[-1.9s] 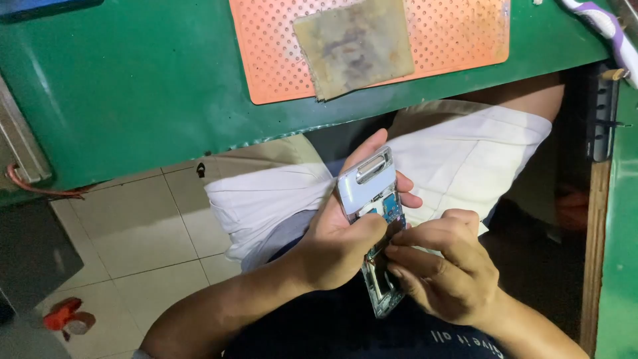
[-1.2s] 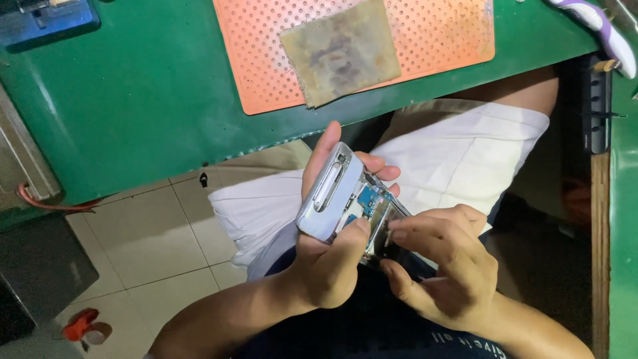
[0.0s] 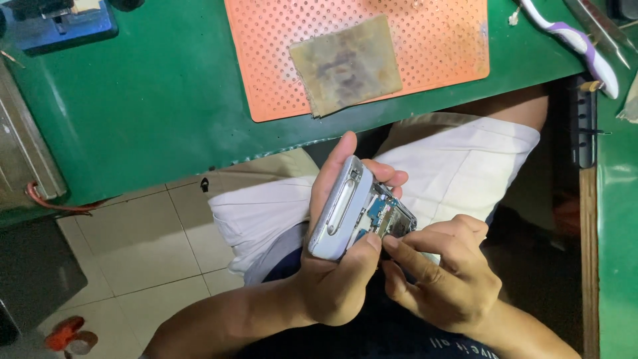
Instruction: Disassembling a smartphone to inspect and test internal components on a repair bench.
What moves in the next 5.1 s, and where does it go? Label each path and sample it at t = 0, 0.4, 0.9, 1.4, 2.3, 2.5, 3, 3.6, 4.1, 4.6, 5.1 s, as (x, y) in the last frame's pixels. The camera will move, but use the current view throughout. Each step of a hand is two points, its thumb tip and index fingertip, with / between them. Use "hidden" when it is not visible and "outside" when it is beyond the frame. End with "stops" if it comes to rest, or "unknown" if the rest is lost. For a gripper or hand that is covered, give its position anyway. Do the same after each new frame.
opened silver smartphone: (364, 213) (365, 216) (366, 218) (370, 221) (365, 228) (362, 235) (356, 217) (352, 215) (354, 213) (363, 214) (368, 214)
left hand: (369, 238)/(346, 144) (369, 238)/(352, 146) (371, 239)/(359, 151) (372, 237)/(367, 147) (363, 235)/(354, 142) (356, 258)/(342, 165) (352, 230)/(318, 136) (352, 232)/(312, 138) (353, 233)/(319, 137) (361, 226)/(339, 130) (366, 224)/(350, 128)
right hand: (388, 259)/(388, 241) (392, 265)/(396, 247) (386, 262)/(385, 246) (396, 287)/(387, 251) (413, 295)/(401, 242) (397, 302)/(396, 250) (381, 305)/(377, 275) (376, 286)/(371, 261) (378, 279)/(376, 251) (383, 276)/(375, 251) (385, 279)/(379, 254)

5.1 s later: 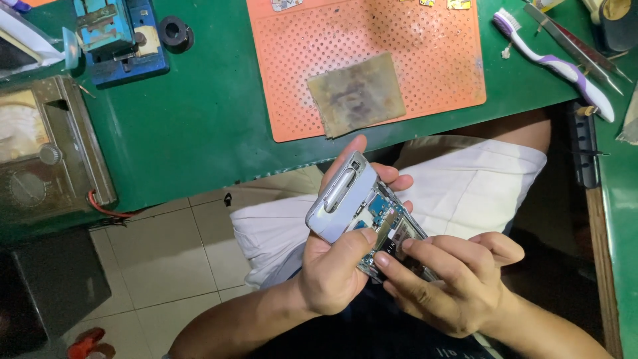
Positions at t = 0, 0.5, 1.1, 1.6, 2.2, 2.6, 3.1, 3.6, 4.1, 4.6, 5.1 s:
opened silver smartphone: (374, 221) (379, 223) (376, 227) (375, 238) (374, 229) (384, 222) (505, 220) outside outside outside outside
left hand: (372, 229)/(358, 147) (375, 237)/(371, 151) (351, 205)/(368, 147) (340, 198)/(371, 149) (332, 193)/(341, 140) (375, 214)/(351, 136) (524, 291)/(525, 247) outside outside outside outside
right hand: (391, 283)/(385, 259) (396, 288)/(384, 265) (387, 311)/(379, 250) (407, 316)/(384, 250) (402, 328)/(411, 222) (407, 295)/(439, 208) (493, 288)/(587, 250) outside outside outside outside

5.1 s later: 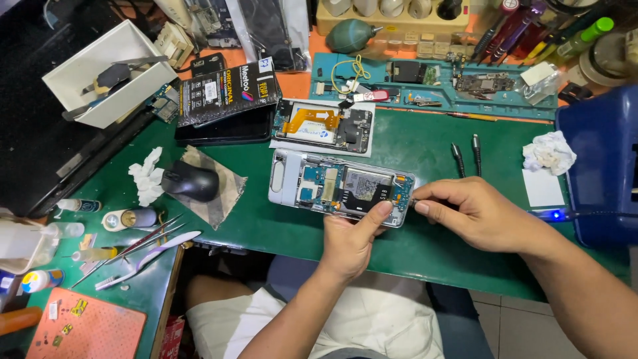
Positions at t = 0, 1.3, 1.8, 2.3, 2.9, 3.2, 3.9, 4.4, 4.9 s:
opened silver smartphone: (341, 188) (340, 193) (339, 194) (340, 195) (341, 197) (341, 197) (351, 198) stops
black multi-head charging cable with blue LED: (518, 214) (516, 227) (519, 225) stops
left hand: (389, 203)/(375, 177) (392, 211)/(382, 191) (392, 213)/(384, 189) (394, 214)/(377, 184) (396, 217)/(385, 190) (395, 218)/(386, 193) (403, 225)/(396, 200) stops
right hand: (420, 208)/(404, 203) (414, 212)/(406, 214) (415, 213)/(411, 220) (410, 226)/(408, 214) (403, 245)/(405, 209) (402, 244)/(406, 210) (394, 247)/(408, 174) (396, 242)/(407, 177) (396, 242)/(404, 176)

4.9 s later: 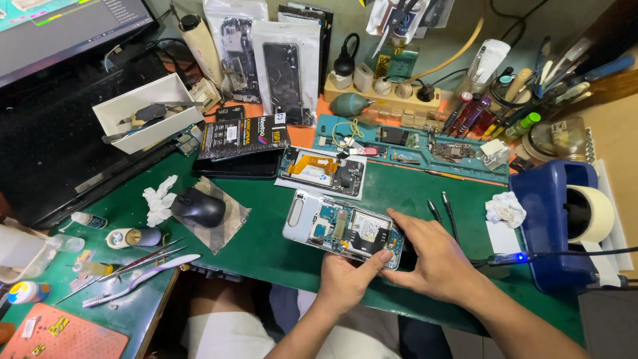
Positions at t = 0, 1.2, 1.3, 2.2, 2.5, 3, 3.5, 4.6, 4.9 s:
left hand: (388, 254)/(382, 235) (389, 256)/(379, 230) (389, 255)/(379, 231) (388, 255)/(382, 232) (389, 256)/(381, 231) (390, 257)/(382, 233) (389, 258)/(380, 231) (389, 258)/(381, 230) (395, 268)/(389, 232)
right hand: (381, 273)/(390, 213) (383, 272)/(391, 214) (383, 271)/(391, 214) (384, 272)/(391, 214) (383, 273)/(392, 214) (383, 272)/(392, 215) (383, 273)/(391, 215) (383, 263)/(387, 218) (403, 250)/(388, 220)

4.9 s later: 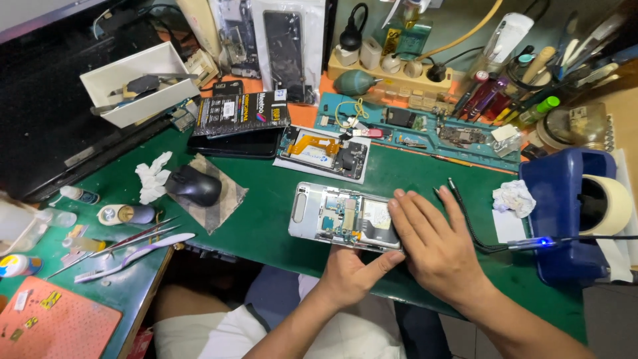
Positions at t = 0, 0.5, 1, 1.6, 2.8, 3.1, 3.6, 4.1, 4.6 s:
opened silver smartphone: (351, 217) (354, 231) (360, 230) (374, 218) stops
left hand: (398, 254)/(393, 217) (293, 240)/(272, 207) (291, 233)/(331, 227) (340, 218)/(345, 205) (339, 225)/(343, 210) stops
right hand: (407, 237)/(392, 204) (408, 229)/(394, 208) (414, 239)/(392, 213) (412, 234)/(407, 216) (406, 234)/(402, 218) (417, 215)/(406, 209) (415, 219)/(404, 211) stops

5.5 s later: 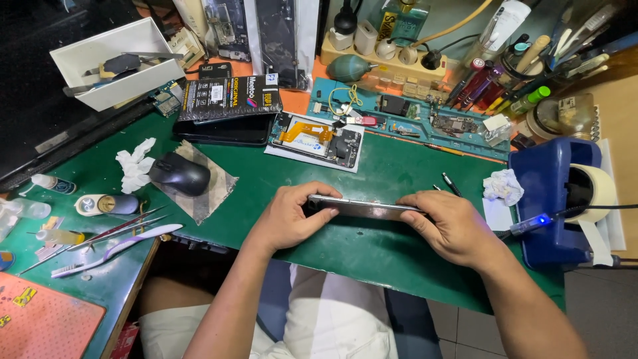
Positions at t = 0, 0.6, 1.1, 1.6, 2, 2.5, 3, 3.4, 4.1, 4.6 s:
opened silver smartphone: (369, 209) (368, 209) (368, 209) (368, 209) (368, 209) (365, 233) (358, 236) stops
left hand: (335, 214)/(337, 201) (334, 213)/(338, 201) (334, 212)/(338, 199) (334, 213)/(338, 200) (334, 212)/(338, 200) (320, 241)/(335, 227) (316, 255)/(335, 235) (339, 254)/(342, 229) (338, 248)/(344, 220) (339, 250)/(342, 221)
right hand: (405, 210)/(397, 203) (403, 212)/(395, 203) (403, 212)/(396, 205) (403, 211)/(395, 203) (403, 210)/(397, 202) (392, 255)/(392, 232) (389, 267)/(390, 241) (388, 268)/(389, 239) (375, 281)/(355, 245) (374, 283)/(355, 243)

